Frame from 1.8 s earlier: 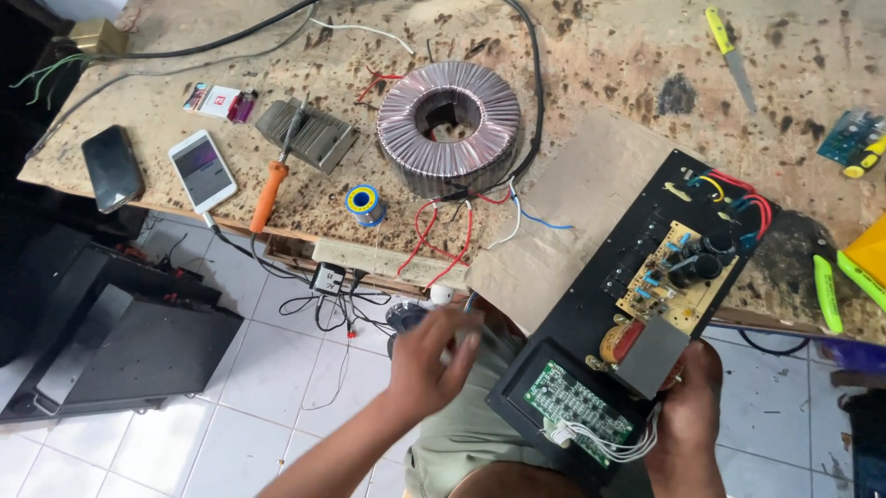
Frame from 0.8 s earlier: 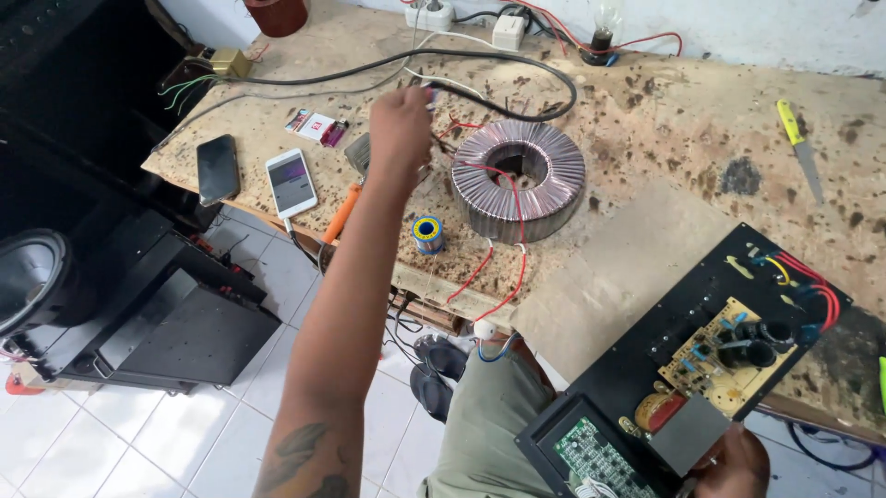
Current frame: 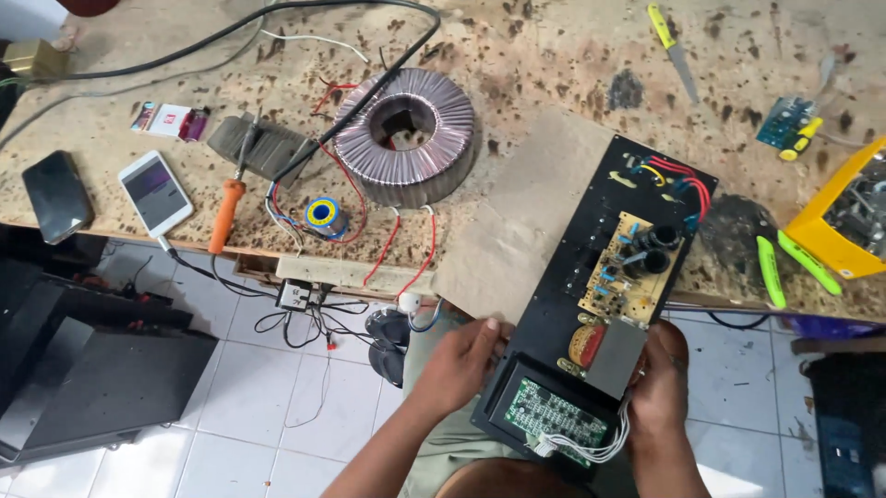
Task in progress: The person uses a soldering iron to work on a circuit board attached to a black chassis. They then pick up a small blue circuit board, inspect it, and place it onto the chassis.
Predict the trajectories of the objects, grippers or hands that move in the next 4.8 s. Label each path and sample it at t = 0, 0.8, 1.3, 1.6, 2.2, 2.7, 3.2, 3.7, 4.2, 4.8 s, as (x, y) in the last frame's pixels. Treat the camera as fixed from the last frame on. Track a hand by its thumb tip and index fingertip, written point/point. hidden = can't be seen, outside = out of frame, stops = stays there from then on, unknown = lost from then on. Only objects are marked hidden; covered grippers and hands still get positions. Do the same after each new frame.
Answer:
black amplifier chassis panel: (609, 297) (621, 342) (582, 345) (572, 324) (581, 270) (542, 237) (552, 233) (534, 236) (532, 228) (530, 230)
small blue circuit board: (784, 122) (784, 122) (784, 122) (784, 122) (784, 122) (784, 122) (784, 122) (784, 122) (784, 122) (759, 113)
left hand: (492, 319)/(486, 343) (539, 342)/(568, 394) (570, 412)/(566, 441) (591, 389)/(575, 429) (636, 308)/(667, 306) (611, 248)/(637, 238) (627, 303)/(654, 309) (403, 320)/(389, 301) (437, 339)/(429, 316) (444, 340)/(430, 314)
right hand: (642, 326)/(630, 339) (672, 327)/(651, 330) (609, 286)/(597, 296) (576, 259)/(574, 268) (544, 190)/(550, 219) (503, 168)/(524, 192) (721, 120)/(695, 118) (692, 130)/(684, 170) (644, 92)/(631, 105) (758, 131)/(760, 102)

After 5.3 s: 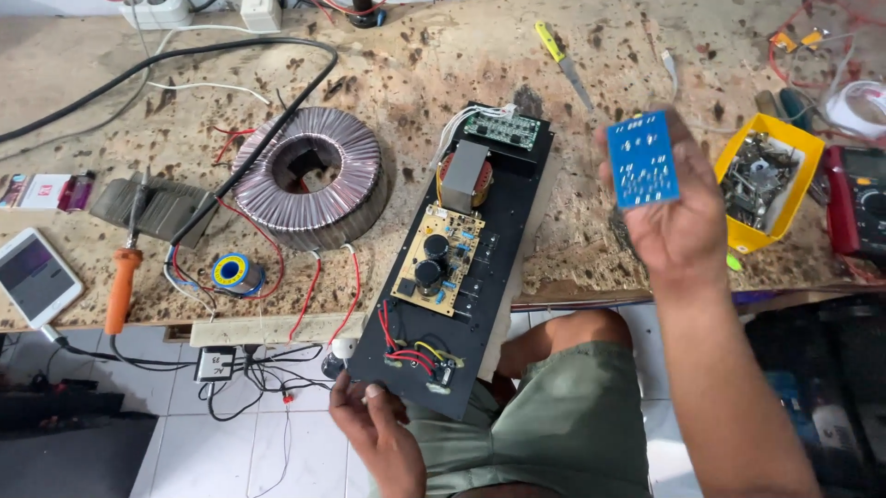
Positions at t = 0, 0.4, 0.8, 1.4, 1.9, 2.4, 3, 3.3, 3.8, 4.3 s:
small blue circuit board: (642, 159) (610, 319) (572, 400) (580, 429) (569, 458) (552, 454) (530, 437) (523, 432) (523, 439) (509, 429)
left hand: (368, 393)/(348, 379) (430, 450)/(415, 405) (573, 475)/(529, 378) (554, 478)/(581, 425) (543, 492)/(574, 441) (533, 491)/(541, 398) (510, 477)/(510, 386) (500, 469)/(506, 388) (492, 469)/(514, 397) (481, 450)/(498, 392)
right hand: (671, 149)/(652, 113) (642, 308)/(611, 265) (607, 403)/(589, 336) (560, 473)/(661, 381) outside/(650, 419) outside/(617, 416) (563, 496)/(588, 405) (556, 482)/(583, 397) (548, 486)/(572, 402) (519, 471)/(537, 391)

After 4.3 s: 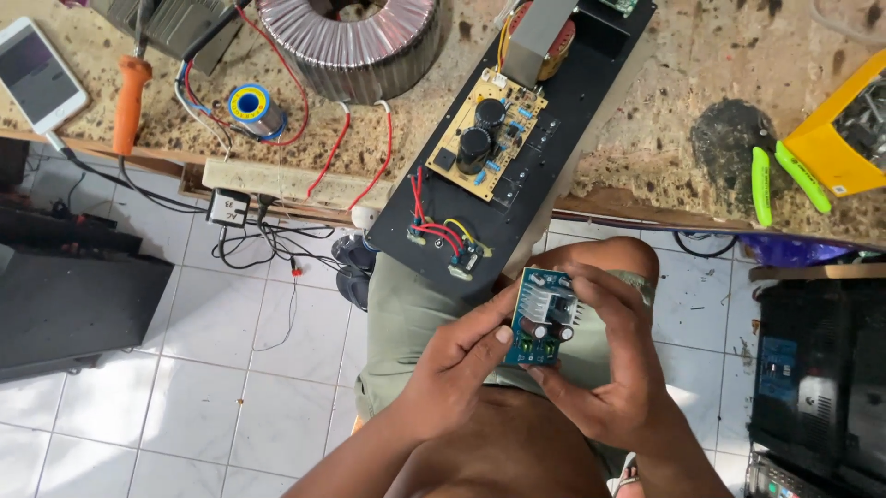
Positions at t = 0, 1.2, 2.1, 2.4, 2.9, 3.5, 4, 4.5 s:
small blue circuit board: (543, 317) (622, 73) (688, 63) (682, 66) (673, 78) (691, 69) (669, 84) (671, 77)
left hand: (509, 331)/(534, 281) (341, 126)/(349, 109) (361, 130)/(366, 123) (363, 131)/(369, 122) (368, 132)/(372, 125) (353, 130)/(351, 126) stops
right hand: (537, 362)/(583, 284) (594, 113)/(664, 59) (658, 93)/(718, 56) (650, 97)/(717, 57) (642, 111)/(715, 63) (662, 104)/(738, 58) (643, 110)/(710, 80) (649, 108)/(716, 72)

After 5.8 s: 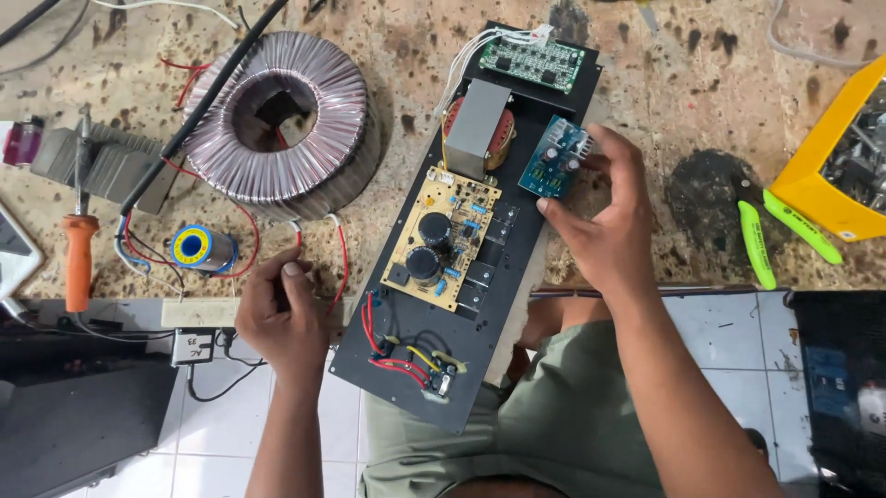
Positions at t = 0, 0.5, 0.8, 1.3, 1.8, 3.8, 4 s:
small blue circuit board: (555, 158) (541, 158) stops
left hand: (281, 268)/(292, 253) (431, 171)/(447, 129) (502, 123)/(527, 80) (502, 109)/(529, 85) (512, 154)/(535, 112) unknown
right hand: (543, 204)/(595, 129) (529, 203)/(568, 127) (522, 203)/(563, 126) (521, 196)/(562, 130) (522, 208)/(561, 132) (529, 188)/(565, 127) (529, 190)/(566, 122)

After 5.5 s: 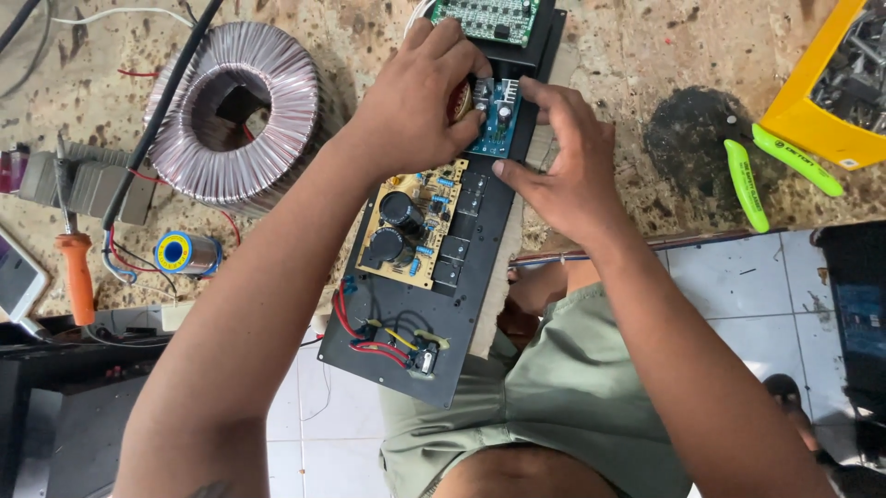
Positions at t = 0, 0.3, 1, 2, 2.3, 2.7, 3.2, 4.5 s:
small blue circuit board: (494, 116) (495, 116) (494, 116) (493, 119) (492, 125) (518, 100) (589, 80) (628, 56)
left hand: (478, 120)/(479, 76) (479, 118)/(482, 74) (476, 121)/(478, 76) (477, 121)/(478, 78) (481, 116)/(481, 82) (471, 67)/(454, 96) (467, 78)/(483, 70) (467, 77)/(483, 72)
right hand: (495, 170)/(522, 86) (510, 164)/(522, 90) (504, 164)/(519, 90) (497, 170)/(520, 80) (496, 175)/(514, 90) (539, 137)/(534, 90) (641, 91)/(589, 101) (693, 64)/(591, 66)

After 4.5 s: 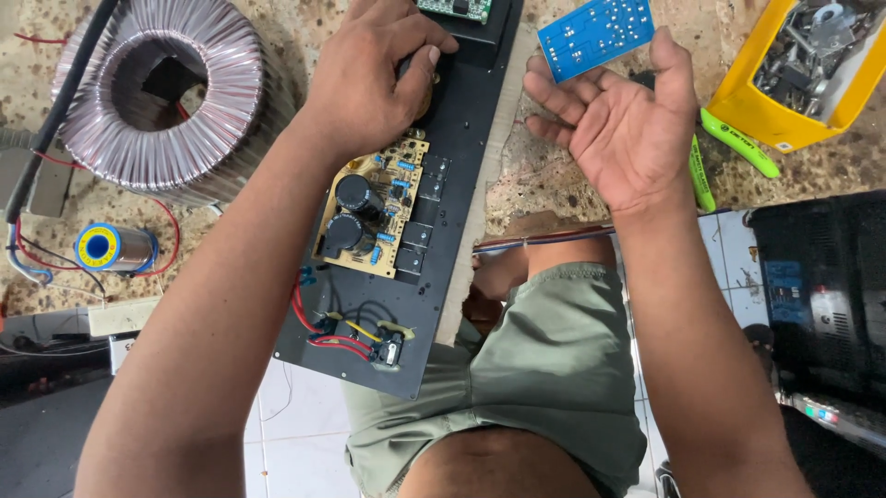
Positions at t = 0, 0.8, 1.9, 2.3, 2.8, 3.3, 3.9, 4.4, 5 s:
small blue circuit board: (595, 35) (586, 34) (592, 30) (586, 34) (531, 83) (531, 69) (535, 73) (528, 73) (521, 83)
right hand: (659, 44)/(558, 44) (646, 46)/(551, 47) (657, 43)/(550, 49) (651, 49)/(552, 49) (539, 132)/(552, 68) (537, 123)/(563, 59) (539, 120)/(568, 59) (532, 123)/(559, 60) (522, 136)/(558, 66)

